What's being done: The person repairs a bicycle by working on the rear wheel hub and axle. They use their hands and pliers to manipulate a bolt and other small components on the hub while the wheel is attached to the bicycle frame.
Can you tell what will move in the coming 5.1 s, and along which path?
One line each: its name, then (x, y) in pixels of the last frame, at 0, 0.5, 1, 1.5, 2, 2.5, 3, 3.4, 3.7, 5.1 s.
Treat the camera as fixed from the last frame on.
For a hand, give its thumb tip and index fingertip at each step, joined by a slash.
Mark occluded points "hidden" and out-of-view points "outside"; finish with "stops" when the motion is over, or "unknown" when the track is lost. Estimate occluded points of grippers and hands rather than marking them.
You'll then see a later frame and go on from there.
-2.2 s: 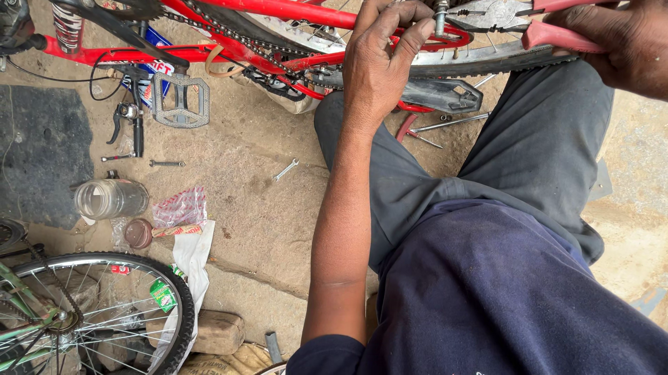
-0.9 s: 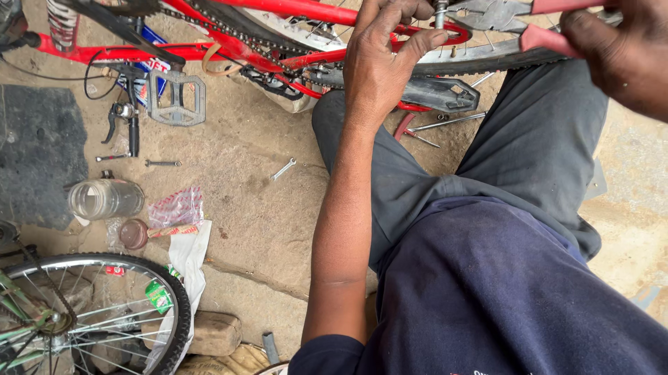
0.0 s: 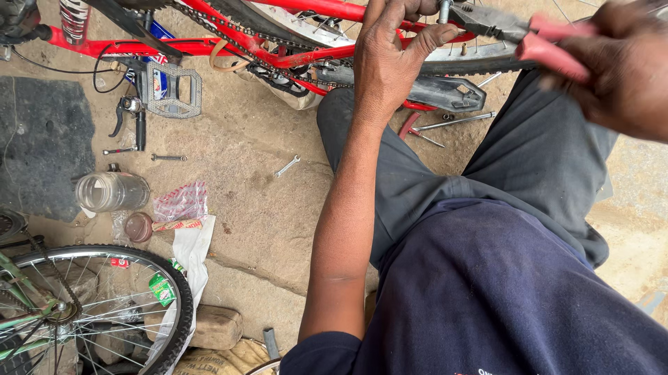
pink-handled pliers: (524, 36) (520, 34) (541, 12) (540, 7) (533, 15) (534, 55) (507, 55) (516, 47) (460, 189) (527, 31)
left hand: (456, 35)/(429, 11) (454, 35)/(431, 5) (454, 30)/(430, 2) (448, 27)/outside (447, 29)/outside (437, 25)/(420, 0) (426, 19)/(420, 2) (426, 19)/(421, 3) (420, 13)/outside (424, 18)/(422, 1)
right hand: (544, 67)/(544, 44) (545, 85)/(550, 46) (551, 57)/(542, 32) (558, 53)/(533, 35) (542, 88)/(520, 55) (550, 103)/(532, 86) (553, 66)/(518, 105) (560, 76)/(508, 88) (505, 194)/(513, 182) (571, 23)/(532, 68)

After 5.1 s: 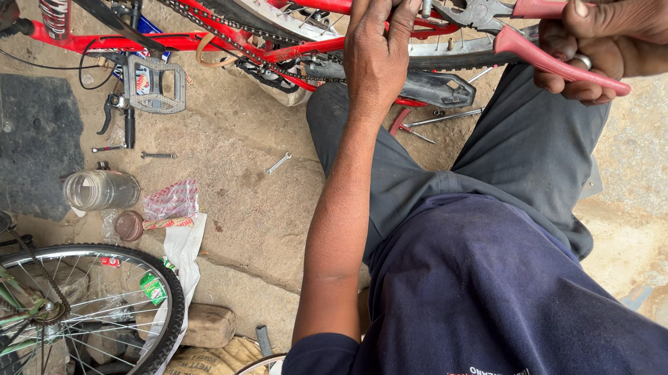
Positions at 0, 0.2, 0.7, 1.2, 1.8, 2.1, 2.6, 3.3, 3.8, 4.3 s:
pink-handled pliers: (514, 23) (512, 25) (511, 36) (512, 48) (502, 23) (506, 20) (508, 35) (509, 31) (480, 105) (516, 20)
red bicycle's rear wheel: (436, 23) (435, 22) (437, 22) (435, 23) (430, 26) (433, 27) (437, 29) (442, 36) (442, 32) (438, 31)
left hand: (412, 10)/outside (412, 9)/outside (432, 34)/outside (413, 14)/outside (408, 13)/outside (409, 14)/outside (410, 14)/outside (436, 32)/(414, 3) (432, 30)/(410, 1) (410, 14)/outside
right hand: (556, 14)/(519, 60) (561, 17)/(500, 56) (560, 38)/(518, 68) (565, 60)/(517, 63) (525, 78)/(521, 25) (521, 68)/(526, 24) (523, 80)/(531, 46) (521, 64)/(538, 43) (525, 115)/(528, 92) (531, 73)/(528, 55)

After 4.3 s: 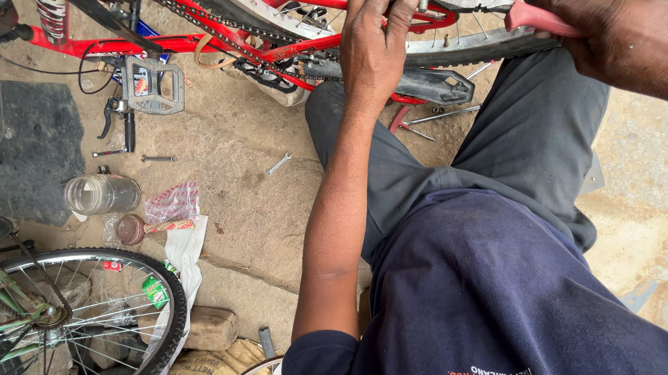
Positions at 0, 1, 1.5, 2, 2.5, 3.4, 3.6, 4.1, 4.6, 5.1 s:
pink-handled pliers: (517, 10) (516, 15) (508, 18) (505, 18) (508, 19) (521, 17) (521, 18) (516, 18) (486, 68) (516, 31)
left hand: (410, 5)/outside (428, 19)/outside (426, 17)/outside (424, 19)/outside (427, 17)/outside (437, 15)/(419, 1) (431, 18)/(418, 2) (429, 12)/outside (424, 14)/outside (411, 6)/outside
right hand: (532, 63)/(529, 46) (536, 39)/(524, 25) (528, 58)/(524, 24) (528, 59)/(534, 31) (526, 65)/(524, 26) (541, 38)/(527, 29) (529, 24)/(530, 26) (538, 40)/(544, 35) (533, 100)/(523, 62) (565, 32)/(521, 65)

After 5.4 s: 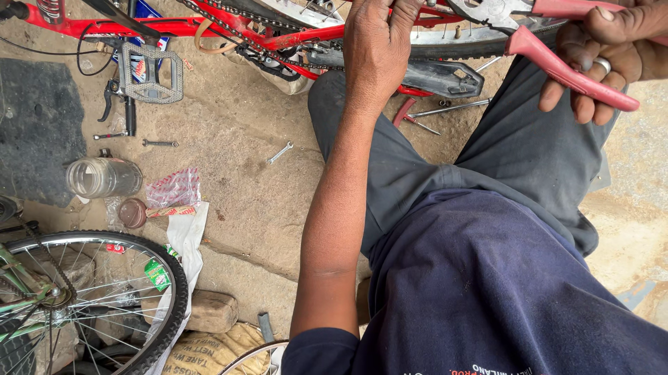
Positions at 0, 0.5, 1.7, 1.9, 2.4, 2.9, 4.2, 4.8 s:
pink-handled pliers: (527, 22) (521, 21) (517, 49) (527, 28) (531, 22) (528, 22) (544, 12) (536, 12)
left hand: outside (411, 0)/outside (418, 3)/outside (418, 4)/outside (414, 8)/outside (433, 25)/outside (415, 6)/outside (415, 6)/outside
right hand: (565, 29)/(533, 60) (558, 53)/(562, 59) (571, 66)/(521, 88) (579, 38)/(527, 72) (585, 20)/(545, 56) (577, 30)/(549, 62) (564, 28)/(537, 63) (559, 25)/(529, 65)

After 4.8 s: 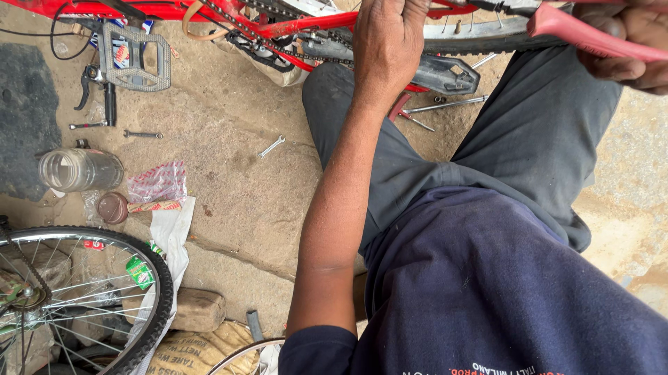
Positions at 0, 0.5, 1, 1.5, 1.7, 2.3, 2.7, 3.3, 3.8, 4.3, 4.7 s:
pink-handled pliers: (545, 14) (546, 17) (540, 23) (537, 24) (534, 20) hidden hidden hidden outside outside outside
red bicycle's rear wheel: (449, 22) (457, 23) (451, 23) (452, 21) (452, 22) outside outside outside outside outside outside
left hand: (426, 1)/outside (443, 14)/outside (445, 8)/outside (440, 9)/outside (441, 9)/outside outside outside outside outside outside outside
right hand: (567, 28)/(534, 67) (580, 26)/(540, 68) (588, 22)/(538, 72) (595, 19)/(542, 66) (585, 30)/(542, 64) (588, 70)/(561, 60) (592, 41)/(567, 39) outside outside outside outside

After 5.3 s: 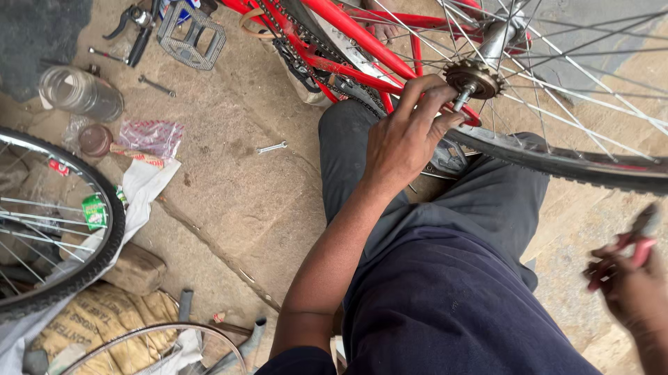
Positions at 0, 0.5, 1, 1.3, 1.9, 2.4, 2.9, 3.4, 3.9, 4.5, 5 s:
pink-handled pliers: (633, 243) (522, 145) (508, 141) (510, 132) (513, 133) (510, 145) (515, 136) (512, 136) (514, 137) (518, 136) (521, 134)
red bicycle's rear wheel: (491, 52) (492, 74) (488, 81) (486, 79) (488, 76) (492, 81) (495, 85) (494, 90) (494, 92) (489, 91) (482, 90)
left hand: (462, 120)/(449, 93) (471, 126)/(469, 87) (473, 118)/(468, 87) (472, 104)/(466, 86) (473, 105)/(471, 81) (476, 104)/(472, 80) (469, 94)/(476, 77) (466, 92)/(473, 81) (468, 94)/(480, 81) (467, 88)/(477, 79) (468, 91)/(469, 67)
right hand: (602, 250)/(621, 240) (506, 174)/(527, 157) (492, 174)/(514, 151) (498, 167)/(515, 146) (499, 176)/(515, 148) (503, 182)/(520, 155) (498, 176)/(515, 146) (508, 176)/(522, 151) (511, 175)/(525, 147) (505, 177)/(525, 142) (519, 169)/(530, 144)

